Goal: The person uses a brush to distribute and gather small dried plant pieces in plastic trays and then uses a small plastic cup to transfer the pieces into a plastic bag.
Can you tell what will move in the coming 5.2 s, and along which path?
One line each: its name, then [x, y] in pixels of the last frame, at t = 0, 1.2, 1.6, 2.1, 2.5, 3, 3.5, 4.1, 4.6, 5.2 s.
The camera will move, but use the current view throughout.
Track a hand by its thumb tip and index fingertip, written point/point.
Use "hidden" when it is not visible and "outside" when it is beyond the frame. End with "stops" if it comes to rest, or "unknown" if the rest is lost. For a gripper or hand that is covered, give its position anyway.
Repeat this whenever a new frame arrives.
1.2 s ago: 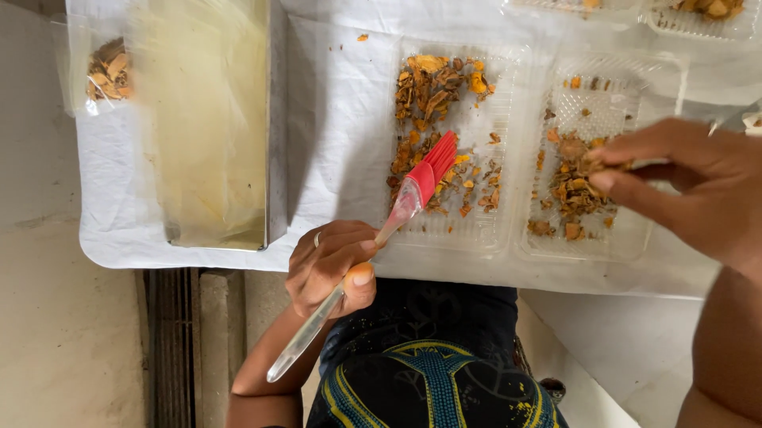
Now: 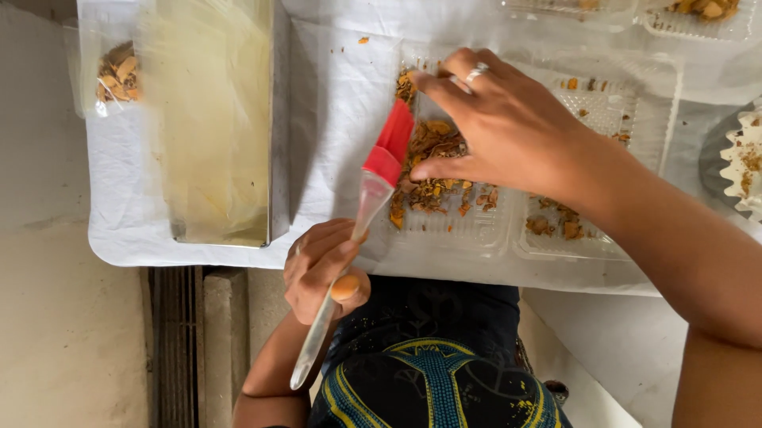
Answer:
red silicone brush with clear handle: [358, 232] [359, 235] [385, 252] [397, 259] [375, 248] [360, 226] [353, 224] [359, 237] [389, 262] [356, 236]
pinch of dried plant pieces: hidden [452, 146] [492, 132] [496, 138] [565, 169] hidden hidden hidden hidden hidden
pinch of dried plant pieces: hidden hidden hidden hidden hidden hidden hidden [440, 177] [479, 144] [558, 161]
left hand: [353, 288]/[349, 247] [348, 279]/[347, 241] [365, 307]/[366, 266] [388, 289]/[391, 265] [367, 278]/[370, 253] [356, 266]/[358, 224] [346, 263]/[352, 222] [348, 281]/[351, 242] [378, 297]/[384, 271] [340, 271]/[348, 245]
right hand: [417, 184]/[425, 83] [469, 159]/[460, 149] [504, 144]/[497, 111] [510, 148]/[496, 128] [564, 191]/[567, 154] [482, 267]/[485, 216] [430, 216]/[421, 146] [449, 186]/[444, 181] [489, 151]/[470, 123] [564, 181]/[558, 157]

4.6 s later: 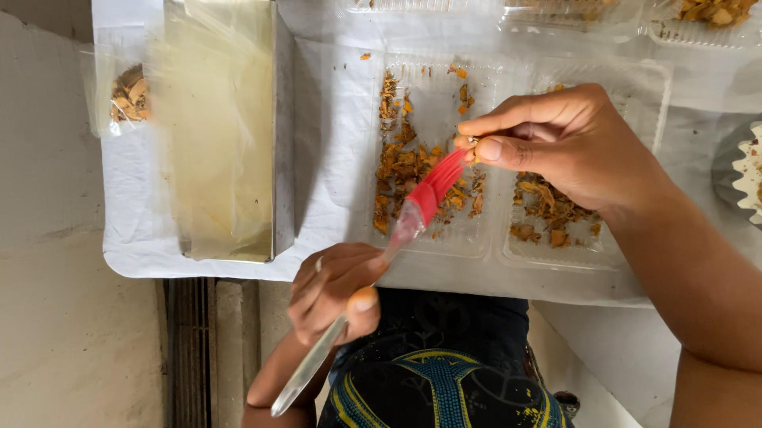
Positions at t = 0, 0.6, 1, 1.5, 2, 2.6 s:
red silicone brush with clear handle: [381, 266] [349, 241] [346, 249] [353, 249] [382, 256] [382, 255]
pinch of dried plant pieces: [472, 149] [553, 165] hidden hidden hidden hidden
pinch of dried plant pieces: hidden hidden [425, 195] [457, 160] [477, 136] [477, 143]
left hand: [370, 302]/[377, 275] [331, 276]/[341, 249] [328, 292]/[336, 258] [336, 290]/[343, 259] [369, 297]/[376, 260] [369, 290]/[380, 259]
right hand: [481, 156]/[463, 129] [560, 185]/[554, 161] [431, 218]/[426, 173] [460, 170]/[452, 156] [488, 138]/[483, 123] [492, 145]/[484, 130]

